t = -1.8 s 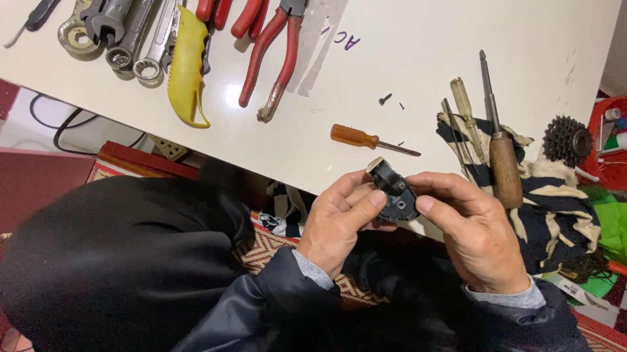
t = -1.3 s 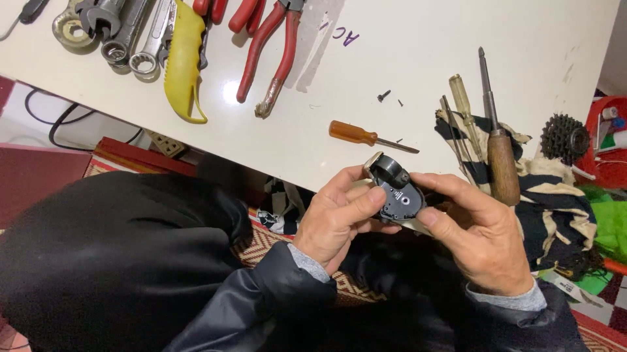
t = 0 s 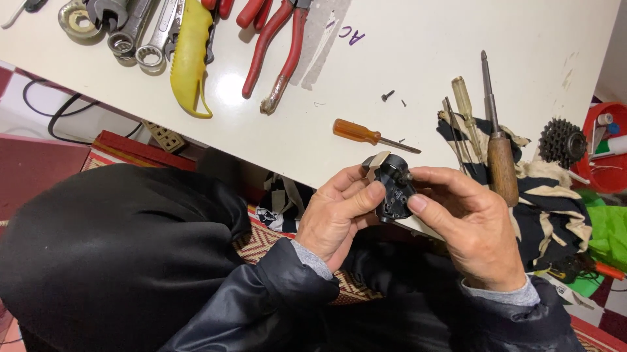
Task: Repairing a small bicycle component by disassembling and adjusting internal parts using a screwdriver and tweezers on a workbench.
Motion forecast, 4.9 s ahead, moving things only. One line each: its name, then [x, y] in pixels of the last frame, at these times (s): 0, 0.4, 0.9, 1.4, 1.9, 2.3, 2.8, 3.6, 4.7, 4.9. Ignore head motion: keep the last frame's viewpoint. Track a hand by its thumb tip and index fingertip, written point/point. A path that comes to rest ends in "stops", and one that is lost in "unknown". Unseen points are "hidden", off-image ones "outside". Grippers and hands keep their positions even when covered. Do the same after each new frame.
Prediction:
left hand: [379, 187]/[382, 166] [382, 192]/[391, 170] [381, 193]/[391, 170] [381, 194]/[390, 169] [380, 192]/[389, 172] [386, 203]/[387, 167] [388, 207]/[386, 166] [389, 207]/[390, 172] [385, 208]/[385, 172] [380, 200]/[377, 168]
right hand: [412, 202]/[411, 176] [409, 195]/[411, 177] [410, 194]/[417, 178] [410, 197]/[418, 182] [406, 196]/[415, 186] [405, 192]/[406, 183] [402, 192]/[403, 185] [402, 194]/[403, 191] [411, 184]/[404, 172] [444, 190]/[445, 180]

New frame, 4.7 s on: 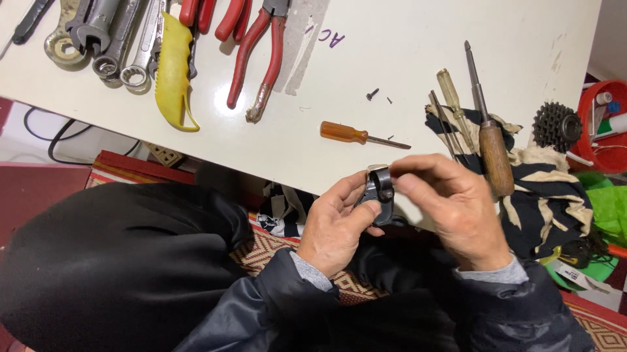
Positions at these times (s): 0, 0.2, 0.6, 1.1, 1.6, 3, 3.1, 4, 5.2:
black bicycle gear shifter: [379, 195] [372, 191] [369, 185] [368, 182] [370, 183] [370, 178] [369, 177] [373, 180] [375, 188]
long metal tweezers: [445, 126] [445, 126] [445, 126] [445, 126] [445, 127] [436, 189] [435, 190] [455, 187] [435, 185]
left hand: [377, 206]/[376, 170] [371, 198]/[367, 167] [369, 193]/[360, 164] [367, 190]/[356, 161] [370, 191]/[357, 165] [376, 190]/[364, 160] [375, 191]/[362, 159] [376, 195]/[365, 161] [376, 199]/[372, 164]
right hand: [400, 181]/[392, 169] [435, 184]/[435, 174] [452, 205]/[459, 182] [481, 155]/[480, 151] [444, 144]/[451, 138] [400, 189]/[409, 181] [400, 190]/[409, 184] [427, 180]/[428, 176] [424, 187]/[410, 182]

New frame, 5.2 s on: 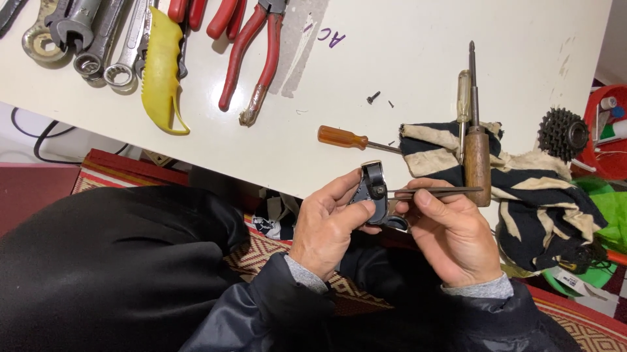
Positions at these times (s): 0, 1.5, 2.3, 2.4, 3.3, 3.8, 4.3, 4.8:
black bicycle gear shifter: [372, 194] [374, 190] [373, 190] [374, 192] [379, 196] [380, 196] [377, 204] [381, 211]
long metal tweezers: [435, 192] [447, 188] [459, 195] [462, 201] [462, 203] [469, 215] [492, 245] [486, 257]
left hand: [373, 205]/[370, 168] [370, 206]/[371, 172] [371, 200]/[366, 165] [371, 202]/[373, 167] [376, 206]/[374, 170] [375, 206]/[385, 174] [366, 206]/[392, 186] [369, 212]/[396, 196]
right hand: [423, 194]/[409, 187] [443, 188]/[435, 178] [456, 194]/[441, 181] [453, 200]/[442, 188] [451, 205]/[445, 187] [448, 214]/[449, 206] [459, 242]/[466, 222] [450, 250]/[463, 240]

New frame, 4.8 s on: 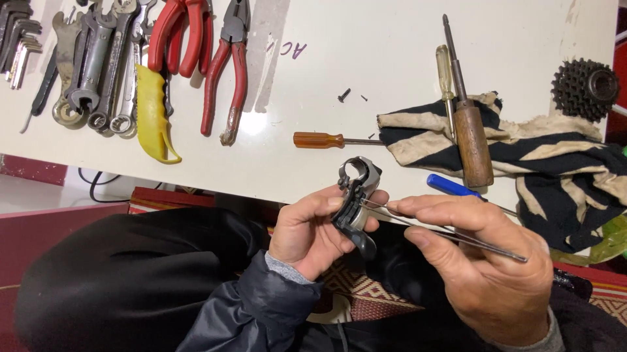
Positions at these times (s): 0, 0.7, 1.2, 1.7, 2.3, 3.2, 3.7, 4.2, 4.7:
black bicycle gear shifter: [356, 200] [360, 199] [363, 194] [361, 193] [364, 193] [359, 187] [359, 189] stops
long metal tweezers: [444, 231] [432, 221] [434, 199] [425, 196] [428, 208] [423, 213] [423, 211] [417, 214] [411, 212]
left hand: [339, 203]/[374, 184] [352, 205]/[367, 173] [357, 205]/[355, 166] [356, 204]/[355, 165] [359, 203]/[357, 163] [353, 200]/[350, 159] [354, 199]/[351, 161] stops
right hand: [408, 229]/[417, 217] [399, 219]/[402, 209] [413, 201]/[417, 190] [411, 195]/[413, 188] [412, 211]/[416, 196] [411, 212]/[418, 202] [407, 211]/[413, 201] [401, 213]/[404, 202] [399, 210]/[399, 202]

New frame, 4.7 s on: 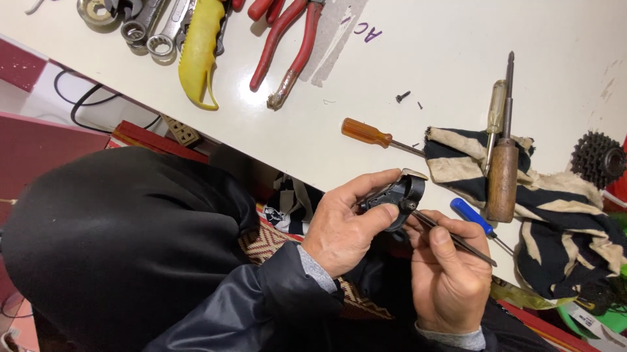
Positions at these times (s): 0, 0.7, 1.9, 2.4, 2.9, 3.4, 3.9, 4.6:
black bicycle gear shifter: [399, 201] [401, 203] [397, 206] [400, 211] [393, 209] [398, 213] [406, 215] [409, 215]
long metal tweezers: [453, 238] [453, 236] [471, 234] [476, 240] [499, 242] [491, 263] [480, 268] [482, 262]
left hand: [394, 208]/[400, 173] [392, 209]/[400, 175] [393, 211]/[396, 172] [390, 205]/[406, 183] [379, 198]/[408, 196] [386, 202]/[410, 200] [399, 211]/[410, 194] [410, 222]/[409, 195]
right hand: [439, 232]/[442, 224] [438, 228]/[437, 220] [469, 232]/[466, 224] [469, 240]/[474, 227] [493, 242]/[497, 227] [468, 242]/[495, 246] [448, 239]/[476, 247] [467, 251]/[480, 244]

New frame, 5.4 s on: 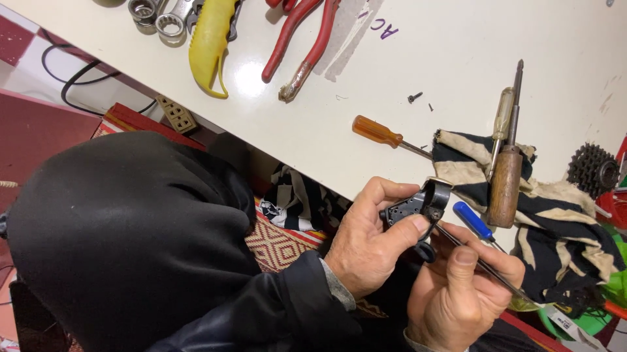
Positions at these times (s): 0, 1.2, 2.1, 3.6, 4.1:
left hand: [420, 221]/[417, 193] [418, 215]/[420, 190] [427, 220]/[430, 191] [399, 195]/[425, 198] [405, 199]/[416, 198]
right hand: [466, 249]/[478, 246] [467, 255]/[480, 247] [477, 258]/[490, 245] [464, 247]/[481, 247] [457, 236]/[475, 233]

